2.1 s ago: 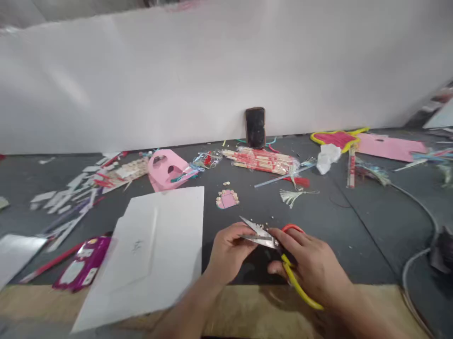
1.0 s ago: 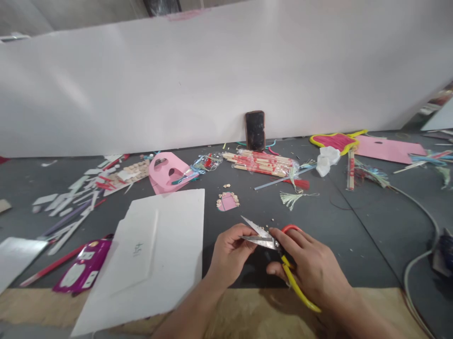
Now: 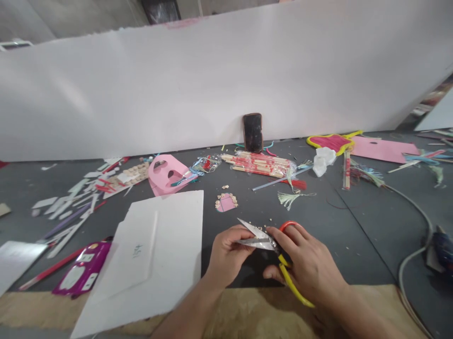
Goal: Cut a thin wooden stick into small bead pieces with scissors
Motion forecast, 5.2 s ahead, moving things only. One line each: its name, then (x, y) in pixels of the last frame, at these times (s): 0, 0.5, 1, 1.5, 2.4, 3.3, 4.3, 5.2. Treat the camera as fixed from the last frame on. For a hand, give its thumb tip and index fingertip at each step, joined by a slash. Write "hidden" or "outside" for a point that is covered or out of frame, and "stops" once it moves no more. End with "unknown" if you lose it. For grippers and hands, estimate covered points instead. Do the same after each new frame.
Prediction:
left hand: (257, 243)/(260, 245) (261, 239)/(262, 242) (256, 238)/(259, 246) (257, 239)/(261, 246) (255, 236)/(257, 239) (259, 240)/(260, 243) (257, 240)/(263, 251) (258, 243)/(260, 257)

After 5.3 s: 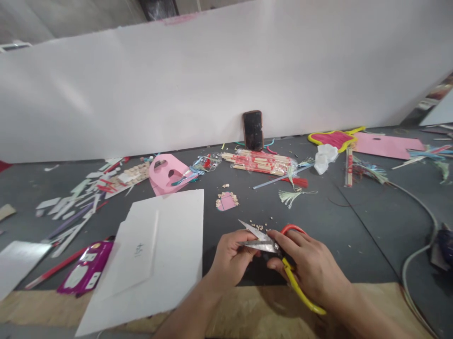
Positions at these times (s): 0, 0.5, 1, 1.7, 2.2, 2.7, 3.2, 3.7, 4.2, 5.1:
left hand: (259, 240)/(263, 254) (258, 237)/(261, 243) (256, 244)/(262, 252) (260, 240)/(264, 244) (257, 240)/(260, 252) (259, 240)/(264, 254) (259, 242)/(263, 255) (259, 247)/(255, 266) (261, 239)/(263, 251) (255, 239)/(259, 256)
right hand: (271, 258)/(268, 233) (268, 258)/(268, 229) (268, 259)/(266, 230) (269, 253)/(269, 230) (264, 268)/(268, 228) (271, 255)/(268, 233) (267, 262)/(265, 231) (266, 267)/(265, 231) (272, 254)/(269, 238) (269, 261)/(265, 238)

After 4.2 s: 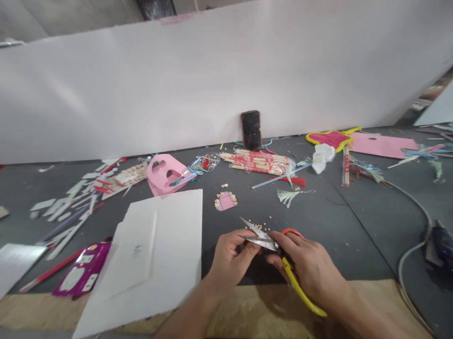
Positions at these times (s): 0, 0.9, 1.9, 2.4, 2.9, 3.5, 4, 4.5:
scissors with red and yellow handles: (282, 253) (278, 256) (281, 252) (281, 249) (330, 275) (377, 267) (323, 226) (319, 220)
thin wooden stick: (253, 240) (252, 240) (254, 238) (254, 237) (298, 249) (309, 274) (268, 292) (259, 284)
left hand: (259, 238)/(261, 250) (254, 238)/(258, 255) (258, 235)/(261, 253) (260, 236)/(262, 253) (315, 250)/(316, 266) (314, 274)/(311, 282) (270, 296)/(270, 303) (260, 288)/(262, 292)
right hand: (270, 253)/(267, 237) (267, 260)/(263, 237) (269, 258)/(266, 233) (273, 262)/(270, 233) (327, 278)/(325, 276) (370, 275)/(364, 257) (335, 235)/(329, 221) (318, 193)/(320, 186)

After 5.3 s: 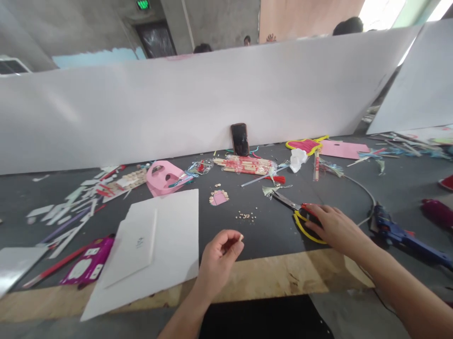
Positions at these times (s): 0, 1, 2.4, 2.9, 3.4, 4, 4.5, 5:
scissors with red and yellow handles: (299, 211) (282, 239) (275, 237) (275, 239) (275, 241) (275, 240) (276, 242) (274, 239)
thin wooden stick: (241, 237) (254, 217) (247, 216) (248, 221) stops
left hand: (242, 241)/(242, 239) (255, 214)/(256, 216) (252, 218)/(254, 221) (251, 220)/(254, 224) stops
right hand: (305, 219)/(300, 208) (282, 256)/(278, 229) (270, 242)/(265, 223) (273, 251)/(266, 222) (267, 243)/(265, 225) (281, 250)/(265, 222) (269, 240)/(266, 228) (272, 245)/(264, 222)

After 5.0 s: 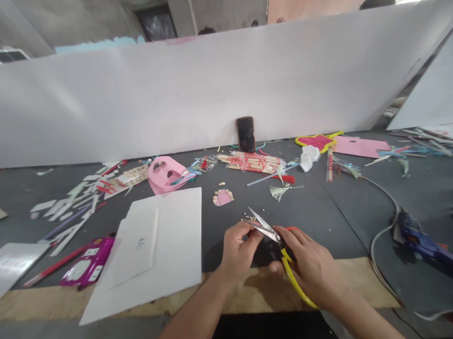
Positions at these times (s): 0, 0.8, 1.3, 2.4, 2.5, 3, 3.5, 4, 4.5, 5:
left hand: (262, 228)/(265, 233) (262, 228)/(267, 238) (263, 228)/(265, 246) (264, 231)/(265, 249) (265, 231)/(264, 252) (268, 230)/(263, 252) (267, 231)/(262, 253) (263, 227)/(261, 245) (259, 226)/(258, 245) (261, 223)/(262, 231)
right hand: (283, 254)/(274, 228) (278, 247)/(273, 232) (286, 255)/(273, 227) (293, 257)/(274, 229) (291, 257)/(275, 229) (282, 248)/(287, 233) (280, 258)/(284, 247) (289, 257)/(283, 251) (288, 258)/(281, 253) (278, 252)/(284, 245)

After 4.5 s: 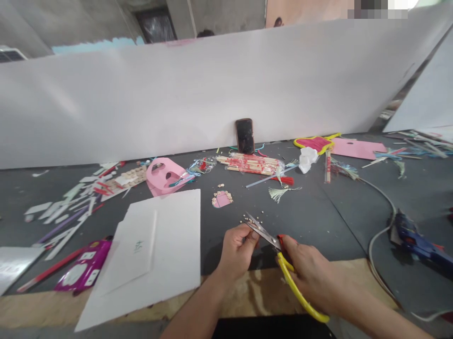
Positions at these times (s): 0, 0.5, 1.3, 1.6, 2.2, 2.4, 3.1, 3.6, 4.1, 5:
scissors with red and yellow handles: (282, 252) (283, 245) (284, 249) (284, 249) (293, 230) (309, 209) (313, 204) stops
thin wooden stick: (254, 231) (252, 226) (254, 233) (253, 230) (254, 220) (251, 218) (234, 210) (233, 210) (231, 209) hidden
left hand: (258, 228)/(257, 248) (260, 225)/(261, 233) (261, 228)/(260, 249) (259, 226)/(259, 246) (254, 220)/(259, 228) (250, 215)/(255, 224) (235, 209)/(240, 214) (234, 208)/(239, 214) (232, 209)/(237, 213) (224, 214)/(229, 221)
right hand: (287, 260)/(280, 254) (277, 254)/(283, 247) (288, 254)/(283, 251) (283, 253)/(282, 252) (285, 237)/(291, 234) (307, 219)/(311, 211) (313, 198)/(318, 196) (258, 187)/(260, 180) (265, 209)/(260, 213) (295, 250)/(289, 249)

